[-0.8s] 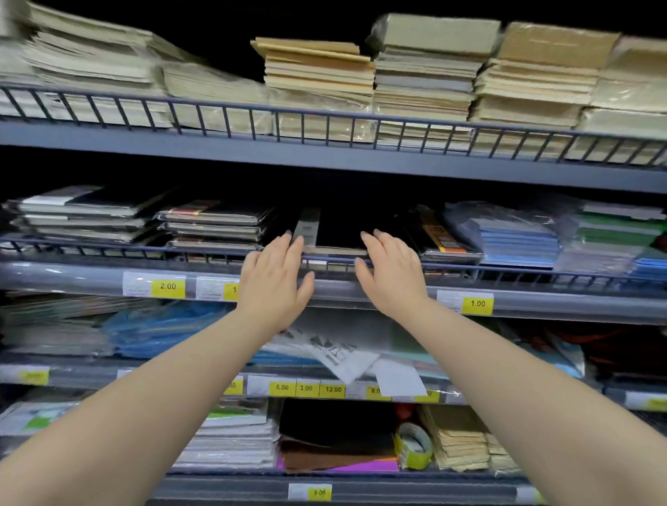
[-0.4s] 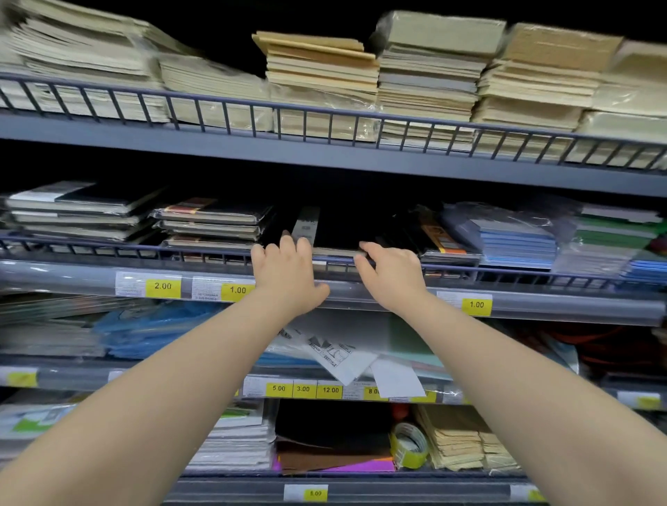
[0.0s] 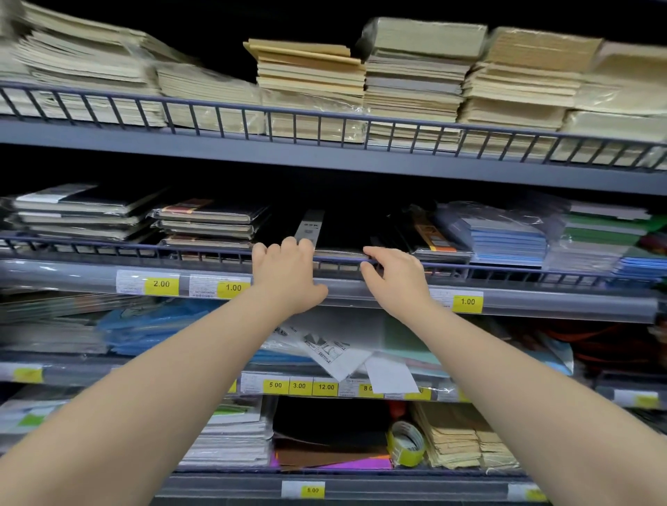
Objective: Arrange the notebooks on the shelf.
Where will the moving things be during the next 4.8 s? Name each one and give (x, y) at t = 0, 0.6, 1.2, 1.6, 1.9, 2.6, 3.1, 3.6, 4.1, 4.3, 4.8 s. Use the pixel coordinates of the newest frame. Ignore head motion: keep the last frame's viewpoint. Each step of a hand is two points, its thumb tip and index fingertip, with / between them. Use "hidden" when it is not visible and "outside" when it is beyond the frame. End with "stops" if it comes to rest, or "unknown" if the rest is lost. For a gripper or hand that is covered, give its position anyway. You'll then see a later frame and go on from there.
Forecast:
left hand: (325, 281)/(305, 252) (308, 295)/(293, 241) (192, 284)/(180, 241) (192, 275)/(193, 233) (200, 272)/(200, 228) (208, 257)/(179, 233) (175, 238)/(150, 218) (177, 233)/(166, 213) (179, 238)/(167, 215) (181, 240)/(168, 220) (163, 249)/(152, 221)
right hand: (365, 260)/(365, 246) (320, 277)/(322, 251) (228, 287)/(244, 249) (225, 274)/(234, 233) (221, 266)/(241, 233) (236, 254)/(264, 222) (242, 235)/(266, 221) (250, 238)/(269, 220) (253, 244)/(271, 229) (243, 252)/(264, 235) (232, 241)/(255, 218)

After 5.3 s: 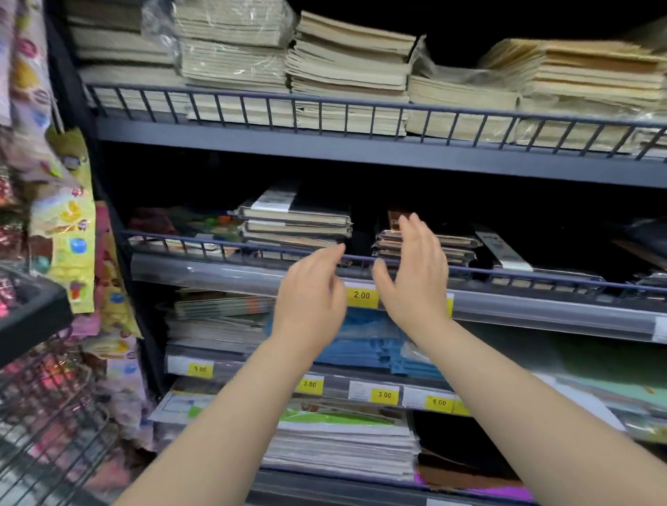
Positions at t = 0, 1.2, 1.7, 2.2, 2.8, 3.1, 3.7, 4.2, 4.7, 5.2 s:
left hand: (332, 270)/(338, 237) (381, 271)/(365, 230) (277, 273)/(250, 237) (274, 243)/(240, 219) (267, 223)/(246, 217) (286, 230)/(242, 216) (268, 224)/(239, 204) (265, 221)/(239, 200) (270, 235)/(244, 196) (289, 251)/(275, 211)
right hand: (378, 256)/(403, 215) (411, 268)/(441, 219) (315, 294)/(318, 254) (325, 283)/(332, 255) (322, 237)/(353, 205) (321, 251)/(346, 211) (328, 245)/(338, 207) (345, 240)/(332, 210) (326, 263)/(329, 220) (317, 265)/(325, 222)

